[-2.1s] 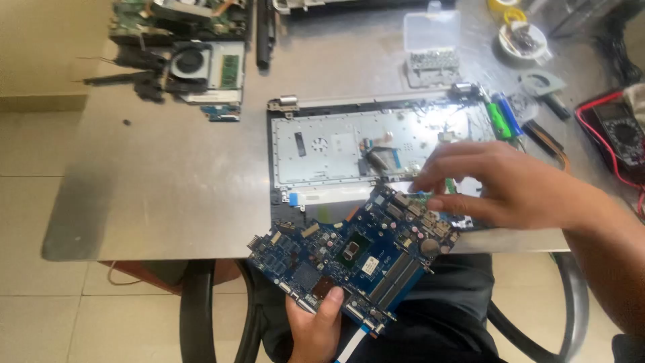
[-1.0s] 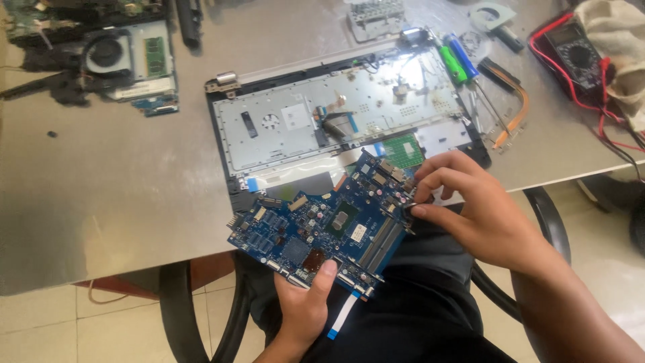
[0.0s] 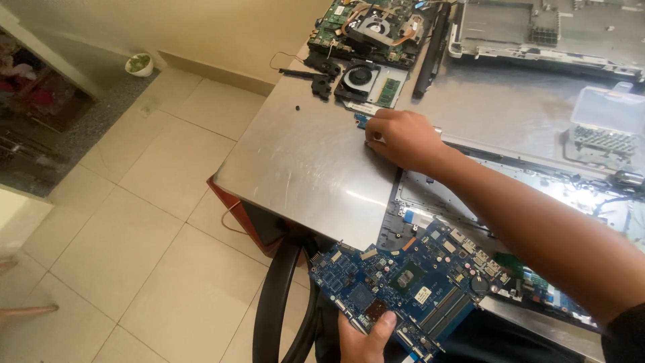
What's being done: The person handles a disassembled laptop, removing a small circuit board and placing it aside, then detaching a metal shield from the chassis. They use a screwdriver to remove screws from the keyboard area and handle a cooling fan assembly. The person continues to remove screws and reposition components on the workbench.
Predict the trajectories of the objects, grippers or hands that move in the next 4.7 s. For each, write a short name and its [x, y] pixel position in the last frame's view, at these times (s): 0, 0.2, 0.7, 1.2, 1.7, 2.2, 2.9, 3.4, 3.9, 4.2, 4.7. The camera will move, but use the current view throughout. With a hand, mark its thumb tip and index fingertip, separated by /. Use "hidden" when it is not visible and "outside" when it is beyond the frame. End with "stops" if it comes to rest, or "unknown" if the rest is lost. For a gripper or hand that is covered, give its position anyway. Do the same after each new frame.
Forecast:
blue laptop motherboard: [401, 286] [390, 285] [413, 286] [506, 320] [558, 307] [566, 252] [584, 254] [505, 265] [477, 254] [479, 251] [526, 269]
silver coin cell battery: [389, 158] [368, 136] stops
left hand: [391, 311]/[362, 290] [380, 311]/[351, 295] [391, 311]/[374, 274] [454, 316]/[450, 274] [469, 307]/[468, 287] [430, 278]/[426, 254] [544, 362]/[534, 298] [483, 294]/[479, 285] [441, 283]/[437, 259] [445, 282]/[441, 254] [509, 339]/[514, 277]
right hand: [369, 140]/[373, 141] [371, 141]/[371, 139] [489, 246]/[467, 208] outside/[608, 340] outside outside outside outside [569, 359]/[599, 331] [559, 350]/[606, 337] outside/[640, 357]

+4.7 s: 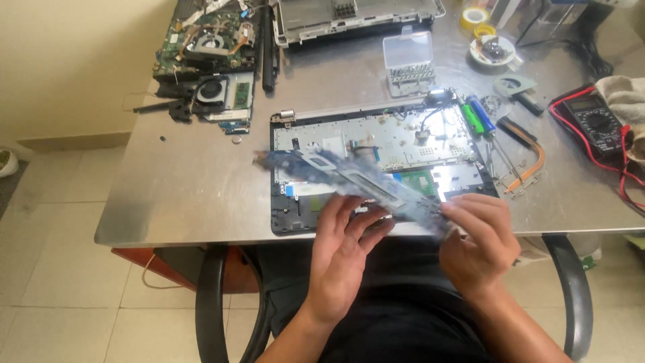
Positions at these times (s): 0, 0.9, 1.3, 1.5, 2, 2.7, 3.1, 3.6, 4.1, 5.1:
blue laptop motherboard: [355, 184] [259, 167] [195, 178] [196, 182] [202, 180] [199, 172] [200, 167] [206, 166] stops
left hand: [350, 238]/[347, 194] [250, 210]/[238, 193] [185, 207]/[180, 198] [187, 204]/[185, 201] [179, 223]/[154, 222] [245, 203]/[230, 185] [247, 200]/[233, 180] [282, 203]/[269, 182] [313, 216]/[306, 192] [311, 212]/[284, 176]
right hand: [449, 212]/[445, 208] [380, 217]/[373, 201] [405, 210]/[406, 204] [411, 209]/[410, 204] [436, 212]/[436, 200] [441, 208]/[440, 199] [441, 207]/[442, 202] [492, 199]/[490, 194] [442, 206]/[445, 194] [423, 215]/[436, 197]

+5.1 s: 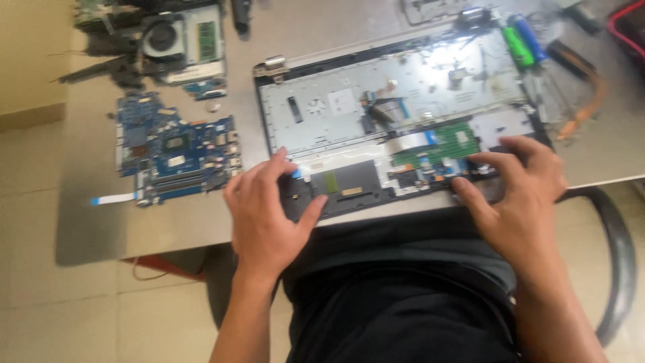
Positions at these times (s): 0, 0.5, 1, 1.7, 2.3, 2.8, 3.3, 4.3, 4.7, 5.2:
small narrow blue circuit board: [439, 172] [439, 172] [439, 172] [439, 172] [444, 171] [477, 193] [469, 210] [424, 219] [407, 219] [414, 222]
left hand: [325, 196]/[285, 154] [362, 206]/[341, 171] [431, 215]/[411, 160] [445, 207]/[410, 160] [446, 207]/[410, 164] [464, 220]/[432, 173] [442, 204]/[435, 180] [408, 219]/[386, 186] [389, 224]/[365, 196] [396, 233]/[368, 206]
right hand: [459, 181]/[474, 158] [454, 181]/[463, 162] [455, 183]/[464, 163] [464, 196]/[465, 165] [478, 199]/[480, 164] [515, 188]/[529, 177] [504, 215]/[517, 212] [432, 235]/[445, 238] [409, 226]/[410, 212] [407, 218]/[410, 213]

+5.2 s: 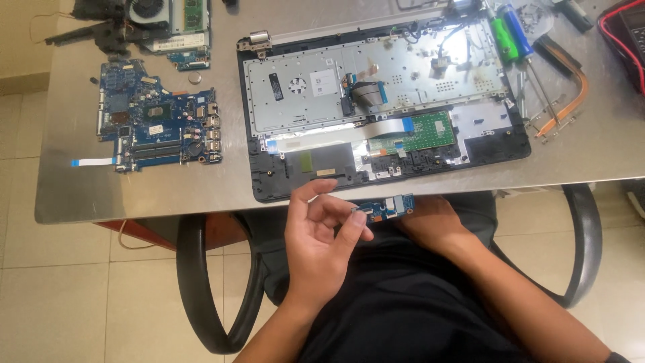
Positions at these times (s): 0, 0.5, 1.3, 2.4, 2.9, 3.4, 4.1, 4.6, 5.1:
small narrow blue circuit board: [385, 208] [402, 209] [418, 214] [324, 217] [256, 192] [162, 192] [160, 178] [153, 179] [158, 181]
left hand: [361, 215]/[337, 187] [380, 213]/[362, 188] [397, 215]/[394, 208] [303, 238]/[282, 204] [245, 209]/[217, 170] [149, 205]/[129, 169] [170, 187]/[138, 160] [168, 183]/[139, 160] [284, 190]/[264, 154]
right hand: [386, 207]/[392, 203] [423, 235]/[423, 218] [441, 216]/[442, 209] [354, 224]/[355, 206] [353, 219]/[350, 186] [355, 224]/[353, 206] [335, 225]/[332, 213] [356, 217]/[353, 210] [501, 140]/[505, 134]

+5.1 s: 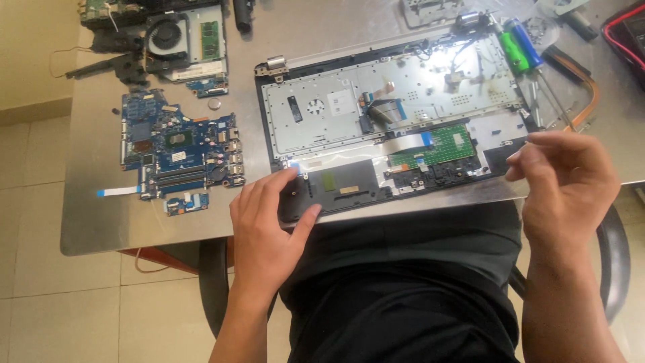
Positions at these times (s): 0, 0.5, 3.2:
left hand: [315, 207]/[294, 173] [322, 191]/[292, 161] [263, 22]/[262, 7]
right hand: [529, 146]/[533, 141] [536, 158]/[540, 143] [563, 16]/[534, 10]

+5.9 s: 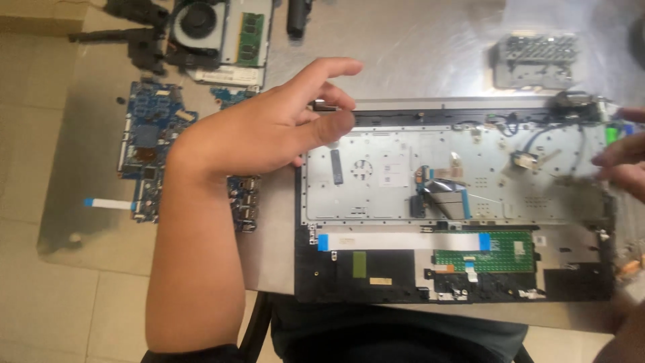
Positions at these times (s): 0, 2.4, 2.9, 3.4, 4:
silver metal keyboard shield plate: [453, 175] hidden hidden [458, 191] [489, 206]
left hand: [347, 119]/[355, 67] [297, 128]/[311, 69] [296, 117]/[307, 66] [305, 129]/[304, 53] [333, 141]/[319, 46]

